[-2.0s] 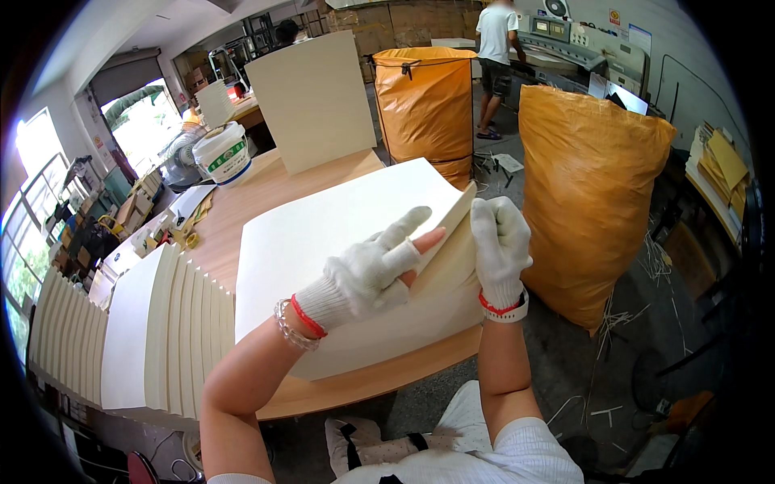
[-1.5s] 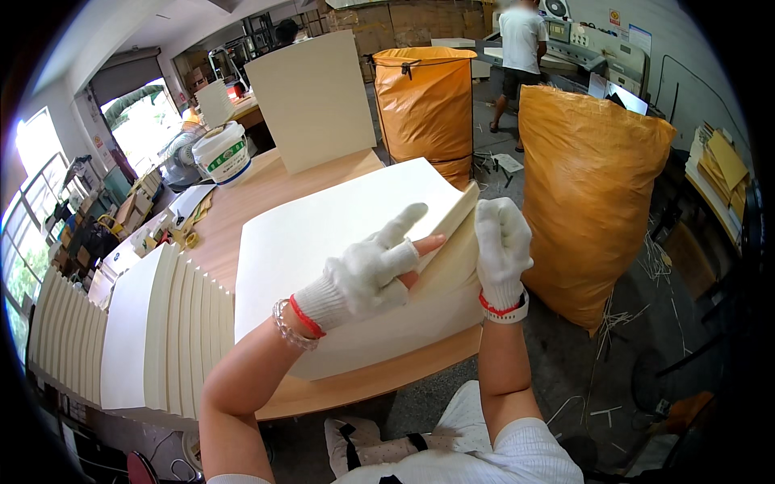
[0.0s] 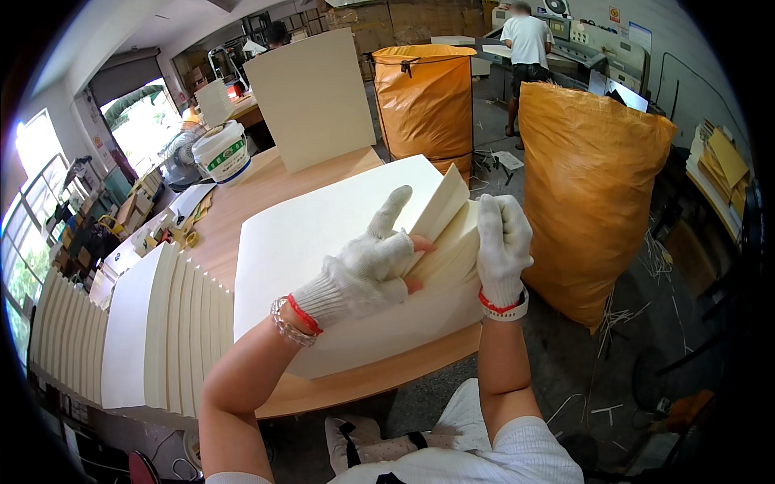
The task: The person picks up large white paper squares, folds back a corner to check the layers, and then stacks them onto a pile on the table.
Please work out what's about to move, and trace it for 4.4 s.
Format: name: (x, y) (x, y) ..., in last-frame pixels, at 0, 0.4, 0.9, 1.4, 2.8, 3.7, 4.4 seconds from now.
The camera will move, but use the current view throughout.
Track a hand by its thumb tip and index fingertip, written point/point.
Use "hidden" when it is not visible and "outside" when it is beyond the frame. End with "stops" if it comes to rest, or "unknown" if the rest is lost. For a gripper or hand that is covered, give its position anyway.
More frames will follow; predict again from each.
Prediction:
left hand: (410, 291)/(418, 259) (413, 291)/(426, 252) (412, 292)/(424, 258) (401, 285)/(423, 262) (393, 279)/(419, 263) (397, 279)/(419, 267) (401, 278)/(417, 237)
right hand: (483, 196)/(485, 225) (485, 198)/(485, 224) (484, 199)/(482, 220) (486, 200)/(482, 219) (485, 201)/(484, 217) (483, 205)/(485, 218) (450, 257)/(449, 246)

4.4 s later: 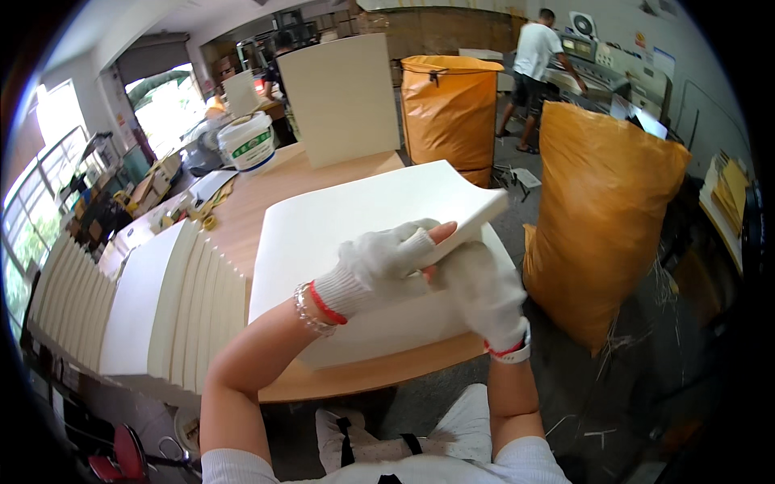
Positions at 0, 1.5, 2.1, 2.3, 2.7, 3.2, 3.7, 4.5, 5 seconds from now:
bundle of white paper sheets: (369, 221) (143, 163) (150, 294) (147, 299) (146, 301) (148, 298) (140, 286) stops
bundle of white paper sheets: hidden (359, 237) (359, 237) (359, 237) (359, 237) (359, 237) (359, 237) (372, 224) (372, 223)
left hand: (418, 274)/(437, 236) (163, 132)/(129, 84) (118, 364)/(112, 346) (117, 365)/(113, 350) (114, 365)/(113, 354) (113, 366)/(113, 353) (99, 345)/(84, 328) (416, 272)/(414, 266) (415, 279)/(407, 270)
right hand: (466, 257)/(466, 247) (184, 270)/(182, 250) (163, 360)/(171, 307) (167, 361)/(170, 316) (168, 361)/(166, 322) (166, 361)/(168, 328) (377, 278)/(375, 260) (465, 222)/(496, 234) (490, 222)/(490, 203)

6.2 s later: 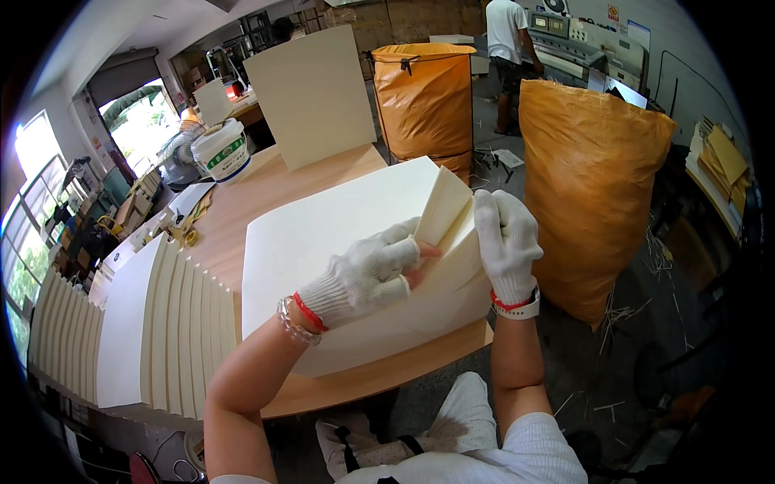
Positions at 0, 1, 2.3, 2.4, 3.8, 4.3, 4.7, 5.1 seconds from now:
left hand: (413, 285)/(420, 264) (413, 284)/(420, 264) (410, 278)/(430, 253) (409, 277)/(429, 254) (413, 288)/(433, 256) (397, 277)/(422, 267) (395, 278)/(410, 272) (417, 286)/(428, 250)
right hand: (478, 211)/(480, 193) (477, 212)/(480, 197) (481, 218)/(480, 198) (481, 217)/(481, 198) (480, 213)/(483, 201) (480, 209)/(483, 208) stops

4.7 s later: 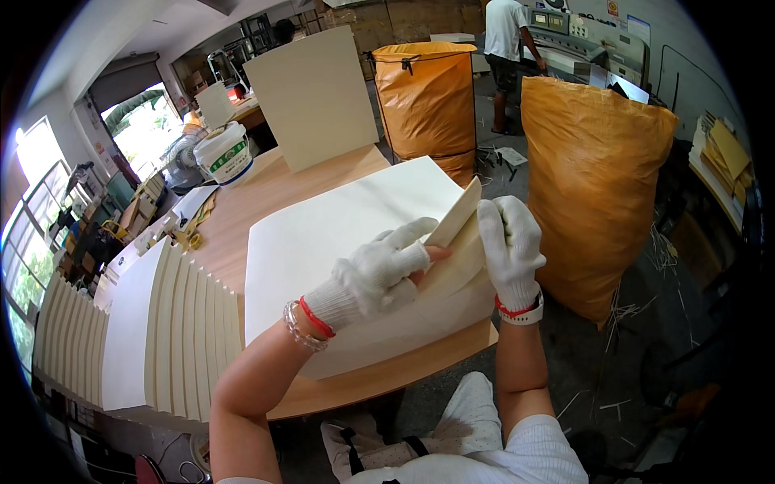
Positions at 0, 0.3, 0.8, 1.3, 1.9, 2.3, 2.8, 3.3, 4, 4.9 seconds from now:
left hand: (397, 280)/(412, 274) (419, 288)/(430, 251) (418, 284)/(426, 259) (417, 288)/(424, 262) (419, 287)/(425, 263) (413, 291)/(425, 267) (408, 287)/(427, 269) (419, 293)/(425, 268) (418, 297)/(424, 264) (399, 285)/(427, 268)

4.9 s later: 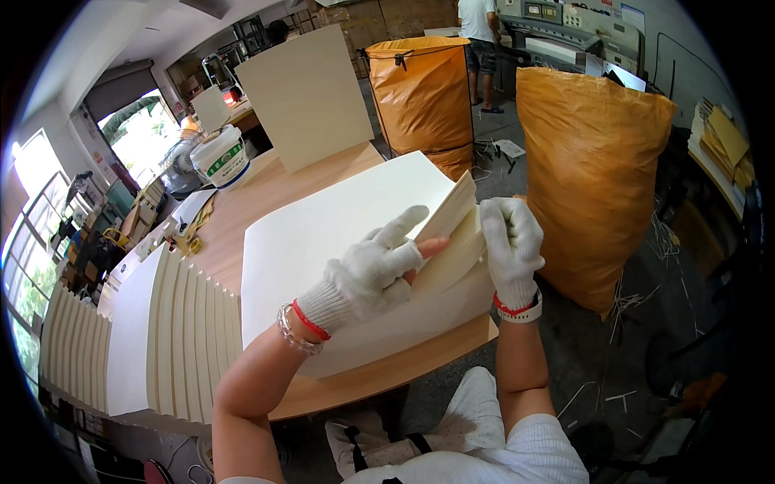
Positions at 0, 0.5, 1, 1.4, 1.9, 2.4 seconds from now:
bundle of white paper sheets: (349, 227) (350, 227) (353, 227) (351, 234) (265, 195) (145, 224)
left hand: (394, 282)/(421, 264) (406, 284)/(424, 259) (413, 288)/(422, 260) (411, 277)/(432, 236) (281, 188)/(268, 139) (117, 225)/(99, 214)
right hand: (485, 204)/(488, 219) (483, 207)/(486, 217) (485, 207)/(488, 215) (429, 279)/(425, 262) (426, 260)/(425, 243) (278, 356)/(267, 335)

